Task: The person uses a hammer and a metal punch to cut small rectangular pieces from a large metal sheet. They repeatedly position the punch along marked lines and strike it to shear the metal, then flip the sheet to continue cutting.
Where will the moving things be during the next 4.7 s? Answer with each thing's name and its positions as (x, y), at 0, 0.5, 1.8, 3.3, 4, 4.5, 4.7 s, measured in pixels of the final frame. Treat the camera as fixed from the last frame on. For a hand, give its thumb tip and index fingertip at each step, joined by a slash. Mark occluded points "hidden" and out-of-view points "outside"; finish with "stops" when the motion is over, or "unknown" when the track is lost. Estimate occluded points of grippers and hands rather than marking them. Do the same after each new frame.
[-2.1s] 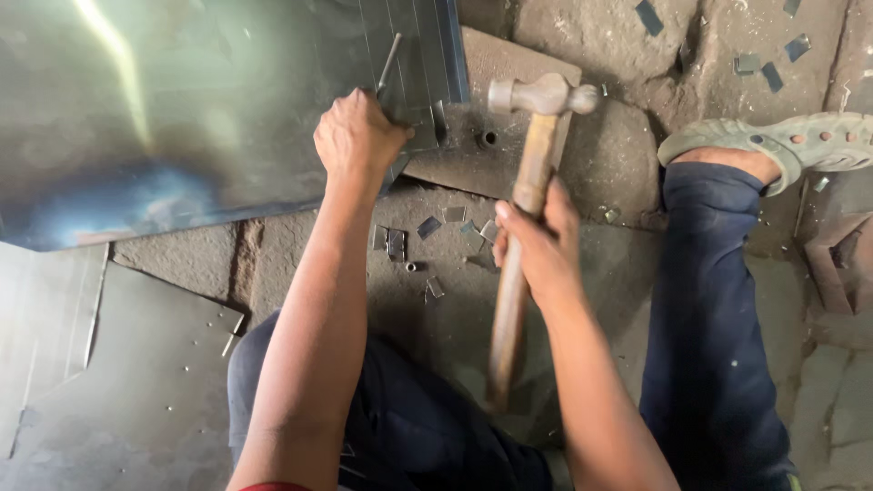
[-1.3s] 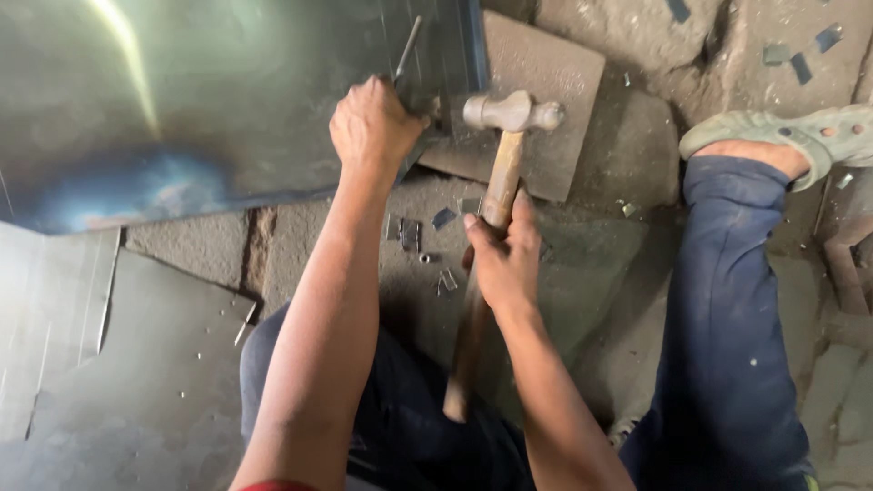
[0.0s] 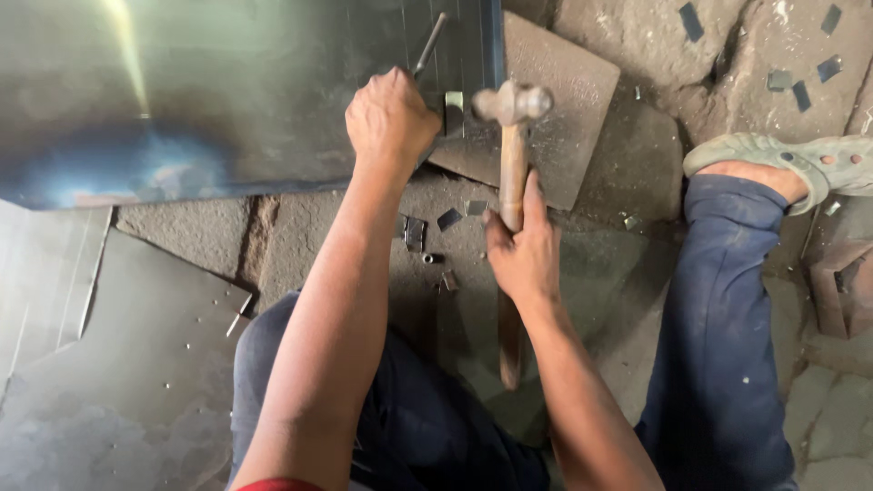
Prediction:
ball-peen hammer with wooden handle: (513, 188) (504, 157) (498, 169) (514, 285) (516, 296) (515, 260) (511, 251)
thin steel punch: (427, 50) (424, 57) (426, 46) (318, 117) (205, 96) (124, 82) (128, 73)
large metal sheet with notched corners and blue edge: (248, 90) (247, 95) (243, 104) outside outside outside outside
left hand: (417, 107)/(405, 108) (410, 108)/(403, 108) (434, 101)/(407, 103) (366, 115)/(374, 149) outside (152, 57)/(170, 65) (170, 49)/(180, 69)
right hand: (486, 207)/(532, 159) (483, 182)/(524, 130) (481, 197)/(520, 143) (498, 288)/(506, 263) (499, 293)/(508, 277) (499, 269)/(507, 246) (497, 261)/(505, 245)

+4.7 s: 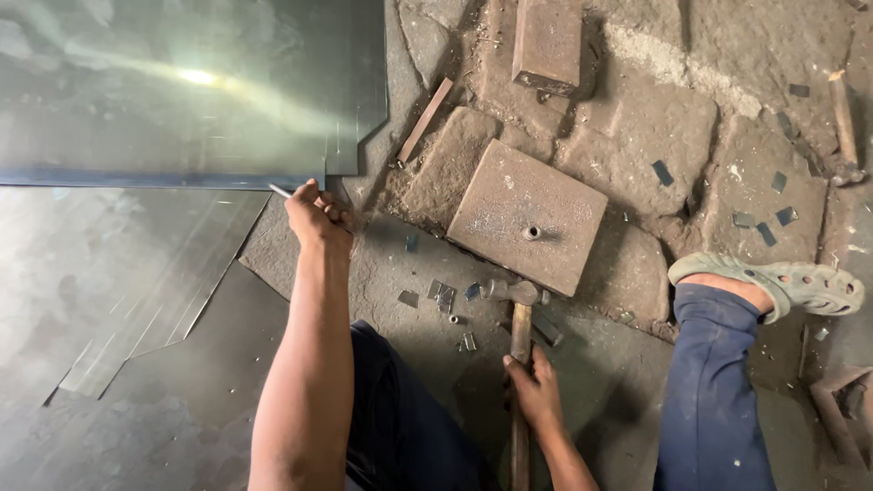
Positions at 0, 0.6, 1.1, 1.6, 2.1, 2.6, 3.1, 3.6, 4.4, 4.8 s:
thin steel punch: (285, 194) (255, 254) (211, 341) (355, 222) (439, 152) (489, 196) (510, 216) (514, 215) (498, 212) (492, 215)
large metal sheet with notched corners and blue edge: (191, 85) (158, 84) (266, 157) (572, 150) (572, 166) (566, 167) (566, 167) (564, 187) (582, 228) (586, 231)
short hollow steel tube die: (532, 233) (532, 233) (532, 233) (518, 243) (505, 252) (472, 284) stops
small folded metal tab: hidden hidden hidden hidden hidden hidden (446, 204) (446, 205) (463, 210) (472, 212)
left hand: (312, 184)/(314, 195) (262, 178)/(257, 206) (275, 342)/(279, 364) (445, 166)/(443, 173) (463, 170)/(460, 174) (471, 224)/(463, 224) (462, 209)/(456, 214) (458, 213)/(451, 209) (461, 210)/(457, 209) (462, 211)/(457, 214)
right hand: (508, 358)/(516, 347) (545, 293)/(537, 302) (434, 173)/(432, 182) (574, 228)/(574, 232) (493, 257)/(507, 256) (491, 232)/(478, 238) (500, 225)/(511, 208) (500, 224)/(513, 203) (486, 219)/(504, 202) (484, 220)/(498, 201)

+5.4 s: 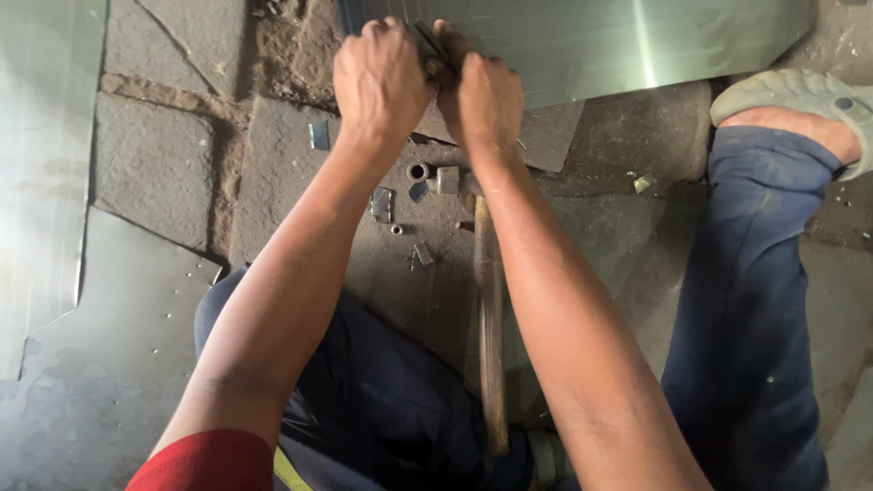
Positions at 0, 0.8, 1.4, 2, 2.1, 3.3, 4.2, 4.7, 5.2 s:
ball-peen hammer with wooden handle: (487, 273) (491, 301) (402, 164) (416, 166) (410, 180) (416, 151) (482, 149) (485, 116) (480, 119)
thin steel punch: (434, 44) (520, 257) hidden hidden hidden hidden (515, 132) (520, 97) (508, 73)
large metal sheet with notched corners and blue edge: (593, 41) (579, 24) (578, 11) (564, 18) (573, 14) (593, 15) (578, 20) (577, 16) (593, 38)
left hand: (395, 53)/(384, 51) (389, 11)/(374, 18) (400, 39)/(395, 47) (395, 32)/(382, 42) (397, 38)/(389, 54) (398, 16)/(393, 36) (397, 15)/(386, 32) (394, 22)/(385, 40) (397, 18)/(376, 34)
right hand: (440, 55)/(441, 27) (481, 291)/(498, 270) (421, 188)/(449, 150) (439, 202)/(464, 161) (437, 207)/(461, 165) (435, 191)/(464, 150) (499, 152)/(506, 163) (490, 116)/(492, 129) (478, 96)/(482, 114)

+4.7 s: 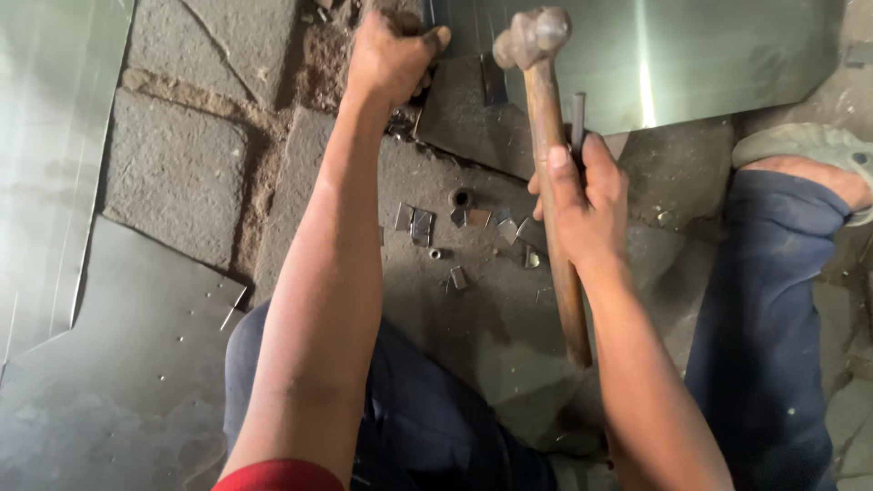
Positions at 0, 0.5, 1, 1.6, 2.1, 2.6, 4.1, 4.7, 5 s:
ball-peen hammer with wooden handle: (550, 143) (544, 142) (535, 160) (527, 172) (548, 167) (508, 130) (566, 269) stops
thin steel punch: (577, 125) (569, 102) (559, 147) (549, 158) (577, 154) (529, 98) hidden hidden hidden
large metal sheet with notched corners and blue edge: (634, 52) (642, 73) (629, 79) (634, 63) (633, 50) (615, 53) hidden outside outside
short hollow steel tube die: (461, 198) (461, 198) (461, 198) (461, 198) (461, 198) (461, 198) (461, 198) (461, 198) (488, 175)
left hand: (442, 34)/(428, 51) (442, 30)/(417, 43) (439, 32)/(424, 35) (437, 19)/(425, 48) outside/(409, 9) (417, 11)/(408, 21) unknown
right hand: (548, 142)/(541, 153) (540, 122)/(534, 137) (534, 162)/(531, 179) (533, 178)/(532, 193) (558, 176)/(544, 186) (507, 121)/(503, 137) (415, 349)/(419, 342) (494, 227)/(504, 218) (479, 176)/(490, 164)

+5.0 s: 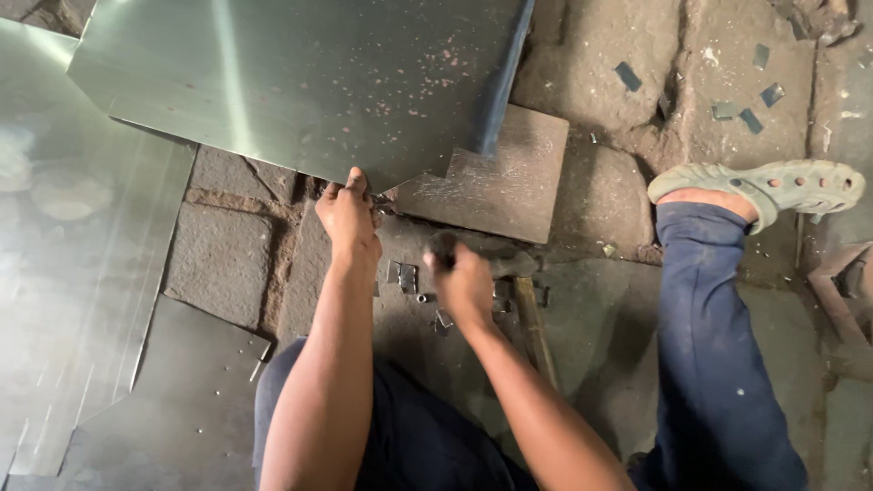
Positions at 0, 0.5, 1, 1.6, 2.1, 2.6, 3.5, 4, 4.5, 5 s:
ball-peen hammer with wooden handle: (532, 325) (532, 325) hidden hidden hidden (536, 356) (660, 177) outside (655, 113) (648, 136)
thin steel punch: hidden (468, 224) (503, 269) (479, 207) (400, 109) (402, 110) (461, 140) (456, 146) stops
left hand: (355, 167)/(361, 181) (358, 175)/(363, 185) (365, 188)/(367, 203) (470, 242)/(473, 235) (425, 128)/(421, 120) (422, 129)/(418, 124) (452, 162)/(441, 153) (444, 165)/(439, 153) (449, 166)/(440, 155) (452, 165)/(443, 151)
right hand: (432, 249)/(441, 240) (447, 232)/(483, 196) (486, 280)/(502, 255) (480, 202)/(469, 197) (454, 178)/(446, 186) (509, 240)/(514, 240) (590, 258)/(628, 230) (678, 206)/(707, 184) (600, 222)/(635, 202) (605, 225)/(643, 204)

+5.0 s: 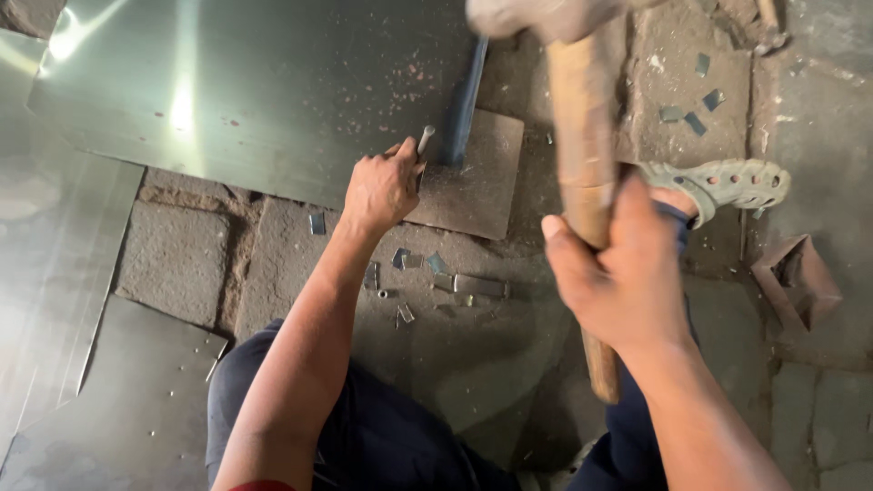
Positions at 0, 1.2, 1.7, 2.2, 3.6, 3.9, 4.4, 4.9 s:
ball-peen hammer with wooden handle: (584, 136) (442, 371) stops
thin steel punch: (423, 145) (422, 131) (430, 140) (414, 128) (410, 130) (346, 105) (342, 114) (342, 120)
left hand: (420, 164)/(411, 150) (424, 157)/(416, 154) (421, 161)/(414, 154) (422, 156)/(417, 154) (415, 160)/(411, 161) (373, 122)/(373, 114) (355, 113)/(355, 111) (345, 112)/(353, 112)
right hand: (548, 218)/(582, 199) (452, 300)/(450, 283) (489, 278)/(485, 277) (474, 251)/(474, 236) (429, 164)/(428, 161) (423, 167)/(424, 160) (416, 168)/(415, 174) (414, 170)/(410, 165)

